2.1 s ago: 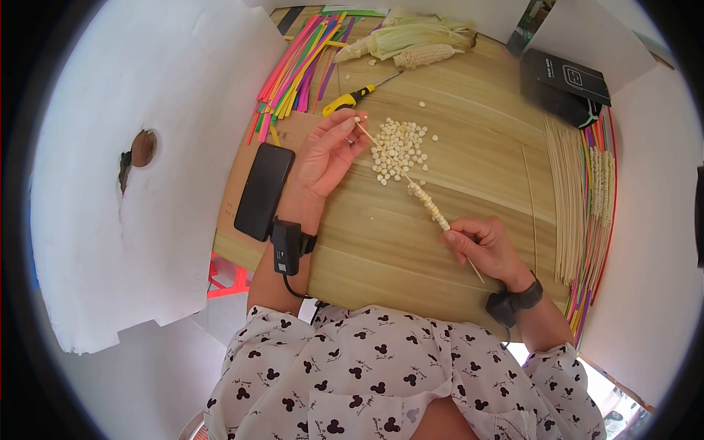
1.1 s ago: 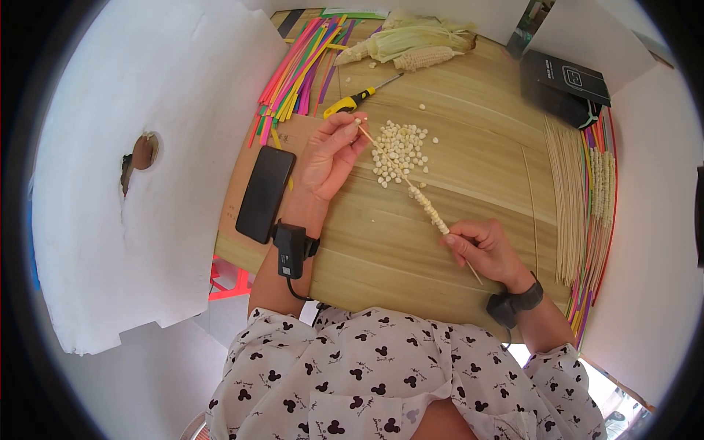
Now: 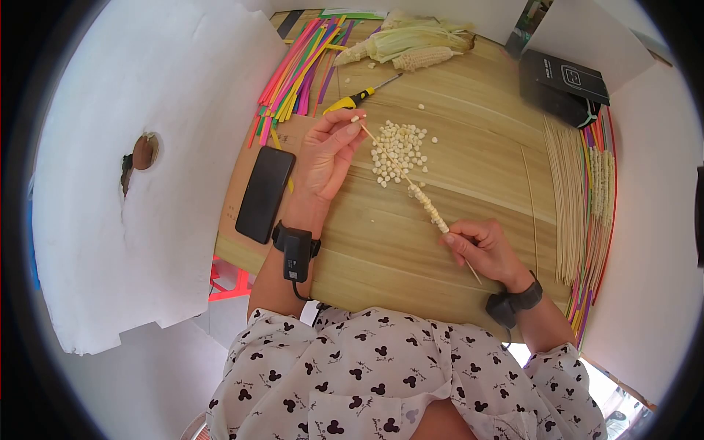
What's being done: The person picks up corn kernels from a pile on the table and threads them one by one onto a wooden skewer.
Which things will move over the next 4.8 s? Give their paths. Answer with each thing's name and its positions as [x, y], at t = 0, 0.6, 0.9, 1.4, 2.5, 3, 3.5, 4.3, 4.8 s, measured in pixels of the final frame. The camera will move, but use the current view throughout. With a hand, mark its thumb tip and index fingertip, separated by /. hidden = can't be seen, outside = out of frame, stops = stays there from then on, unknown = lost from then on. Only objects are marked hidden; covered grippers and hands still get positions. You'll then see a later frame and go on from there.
wooden skewer with corn kernels: [422, 199] [423, 197] [424, 197] [424, 197] hidden [429, 202] [434, 194] [448, 185] [451, 178]
corn kernel: [354, 119] [359, 117] [361, 116] [361, 117] [370, 123] [375, 124] [409, 145] [432, 147] hidden
left hand: [352, 127]/[351, 112] [355, 126]/[358, 110] [358, 125]/[360, 110] [358, 125]/[359, 110] [368, 129]/[368, 114] [372, 130]/[373, 115] [399, 150]/[408, 137] [421, 168]/[432, 150] [419, 184]/[422, 176]

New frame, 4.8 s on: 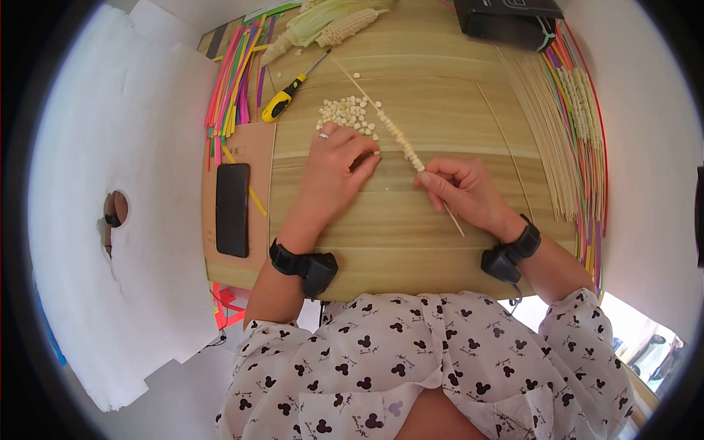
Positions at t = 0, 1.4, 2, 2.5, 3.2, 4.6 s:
wooden skewer with corn kernels: [400, 140] [378, 169] [379, 167] [379, 167] [380, 168] [401, 136]
corn kernel: [376, 153] [282, 109] [282, 107] [286, 108] [284, 111] hidden
left hand: [371, 155]/[371, 146] [276, 117]/[280, 106] [278, 118]/[279, 106] [282, 118]/[282, 107] [277, 120]/[286, 106] [347, 128]/[349, 118]
right hand: [423, 177]/[424, 189] [416, 201]/[422, 212] [416, 199]/[423, 210] unknown

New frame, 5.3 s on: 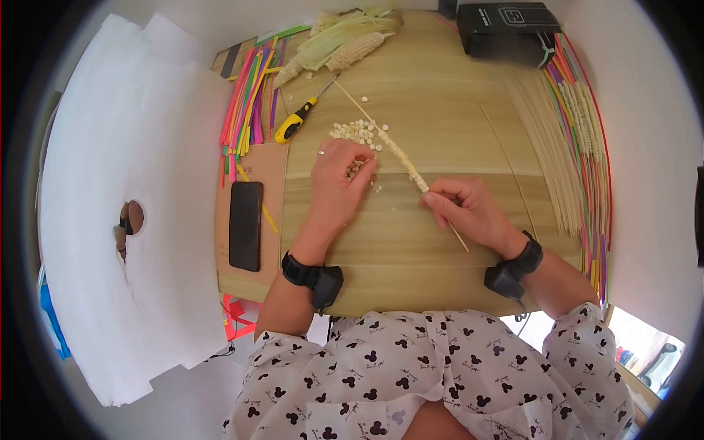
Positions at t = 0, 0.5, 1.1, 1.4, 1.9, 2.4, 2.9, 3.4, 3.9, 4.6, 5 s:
wooden skewer with corn kernels: [405, 162] [390, 190] [387, 188] [387, 188] [389, 190] [393, 191] [397, 178] [410, 166] [407, 168] [421, 156] [428, 147]
corn kernel: [374, 157] [311, 132] [302, 131] [301, 132] [304, 133] [314, 136] [372, 153] hidden hidden hidden hidden
left hand: [370, 164]/[370, 155] [308, 139]/[306, 125] [301, 138]/[298, 126] [301, 140]/[296, 129] [303, 143]/[299, 131] [310, 145]/[309, 132] [363, 163]/[367, 148] [331, 158]/[333, 150] [336, 181]/[334, 181] [324, 145]/[325, 132] [355, 102]/[358, 90]
right hand: [427, 199]/[430, 210] [421, 218]/[428, 228] [419, 218]/[427, 228] [419, 218]/[428, 228] [420, 219]/[428, 228] [421, 219]/[428, 229] [425, 209]/[430, 222] [428, 194]/[426, 209] [428, 198]/[428, 212] [435, 181]/[430, 196] [437, 165]/[429, 177]

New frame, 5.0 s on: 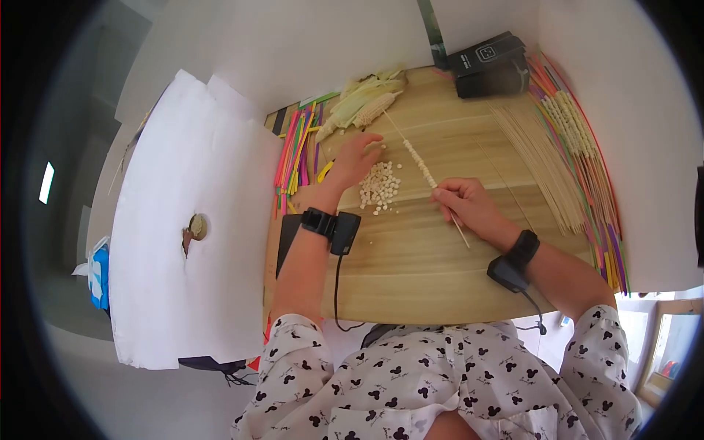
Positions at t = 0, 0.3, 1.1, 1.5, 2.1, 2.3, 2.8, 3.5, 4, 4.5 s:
wooden skewer with corn kernels: [428, 177] [426, 177] [426, 180] [426, 180] [420, 184] [420, 184] [417, 186] stops
corn kernel: hidden hidden hidden hidden hidden [370, 162] [352, 157] [345, 161] hidden hidden
left hand: [375, 150]/[377, 141] [374, 162]/[379, 155] [368, 189]/[372, 185] [368, 171]/[369, 162] [358, 168]/[358, 161] [368, 166]/[367, 159] [351, 162]/[352, 158] [341, 162]/[343, 154] [361, 177]/[362, 172] [362, 180]/[365, 175]
right hand: [436, 190]/[433, 202] [432, 191]/[429, 203] [435, 192]/[433, 204] [435, 194]/[434, 206] [431, 199]/[433, 211] [430, 201]/[433, 213] [430, 204]/[433, 215] [429, 209]/[434, 220] stops

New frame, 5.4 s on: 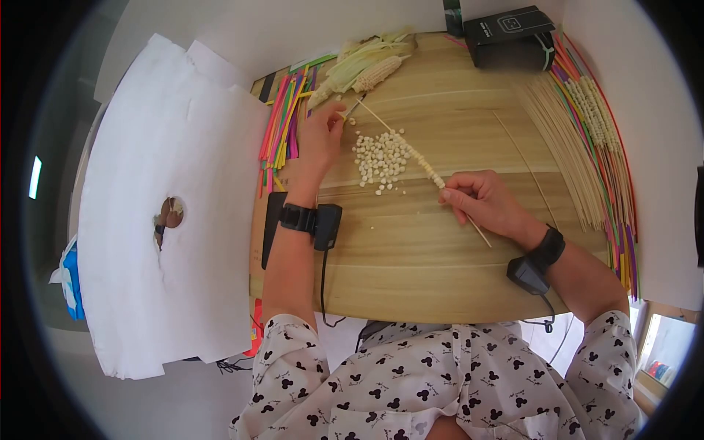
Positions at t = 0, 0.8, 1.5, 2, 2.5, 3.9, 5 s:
corn kernel: hidden hidden hidden [357, 161] [345, 141] [362, 145] [339, 124]
left hand: [342, 125]/[343, 113] [358, 139]/[356, 135] [348, 150]/[348, 146] [354, 165]/[352, 158] [340, 142]/[342, 138] [361, 151]/[362, 145] [330, 128]/[338, 121]

